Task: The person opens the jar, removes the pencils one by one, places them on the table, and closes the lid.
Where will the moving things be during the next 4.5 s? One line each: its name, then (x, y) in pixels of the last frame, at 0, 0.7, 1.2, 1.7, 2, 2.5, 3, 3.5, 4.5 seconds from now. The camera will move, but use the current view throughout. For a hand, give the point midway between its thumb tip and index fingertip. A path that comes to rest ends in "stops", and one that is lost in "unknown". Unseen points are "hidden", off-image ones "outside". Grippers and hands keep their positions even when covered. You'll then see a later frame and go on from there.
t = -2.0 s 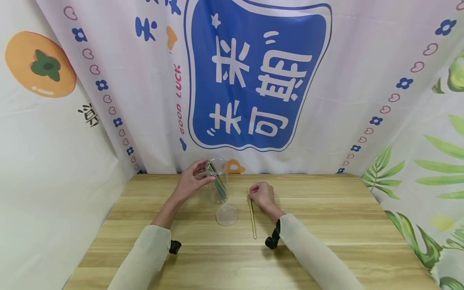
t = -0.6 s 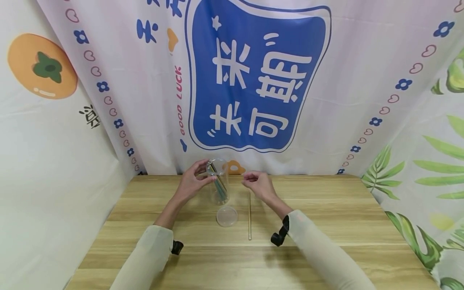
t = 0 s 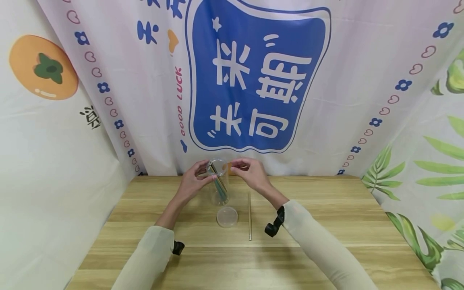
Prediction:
right hand: (225, 166) (211, 162) (208, 164) (206, 166) (206, 166) (205, 167) (205, 168) (206, 168) (210, 160)

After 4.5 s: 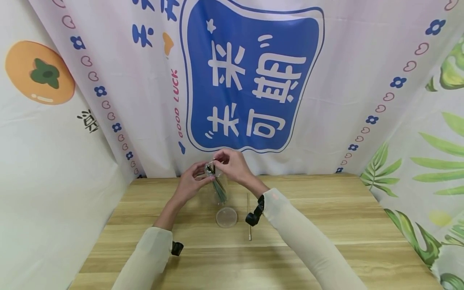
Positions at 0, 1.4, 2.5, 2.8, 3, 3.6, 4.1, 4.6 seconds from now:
black striped pencil: (217, 178) (225, 160) (242, 153) (249, 160) (252, 168) (256, 191) (258, 204) (256, 210)
right hand: (207, 161) (231, 144) (255, 134) (259, 140) (259, 145) (253, 165) (252, 179) (250, 185)

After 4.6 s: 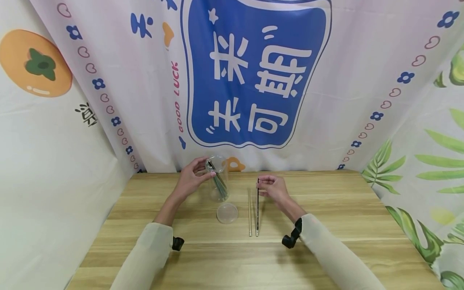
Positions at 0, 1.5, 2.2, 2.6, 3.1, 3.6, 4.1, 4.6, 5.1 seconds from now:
right hand: (252, 182) (246, 190) (245, 192) (246, 190) (241, 181) (233, 174) (223, 167) (215, 163) (210, 160)

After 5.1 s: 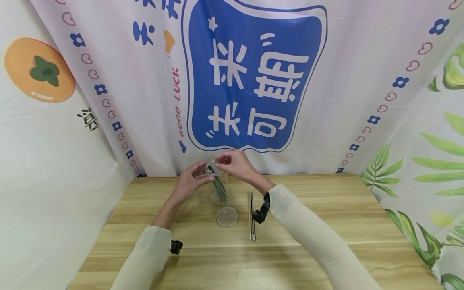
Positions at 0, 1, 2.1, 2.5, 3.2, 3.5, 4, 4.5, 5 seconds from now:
black striped pencil: (218, 181) (218, 181) (217, 181) (217, 180) (215, 176) (215, 173) (217, 169) (221, 164) (230, 157)
right hand: (210, 163) (205, 165) (204, 166) (204, 164) (207, 158) (211, 156) (216, 152) (224, 147) (237, 140)

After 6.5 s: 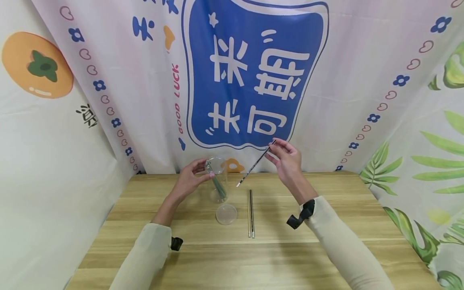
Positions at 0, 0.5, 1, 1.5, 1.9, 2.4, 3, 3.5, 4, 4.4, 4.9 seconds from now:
black striped pencil: (256, 164) (260, 182) (263, 195) (260, 206) (259, 208) (258, 210) (257, 212) stops
right hand: (265, 142) (262, 156) (259, 170) (256, 181) (255, 184) (253, 186) (250, 188) (248, 191) stops

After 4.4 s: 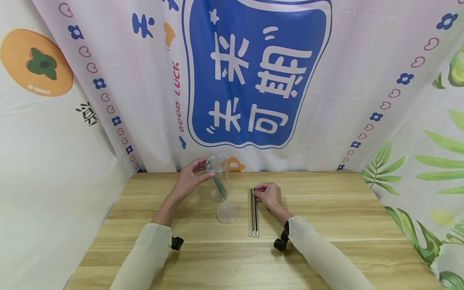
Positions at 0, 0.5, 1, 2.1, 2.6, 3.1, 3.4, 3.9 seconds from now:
right hand: (247, 191) (247, 192) (245, 188) (224, 163) (214, 160) (208, 161) (206, 163) (204, 165)

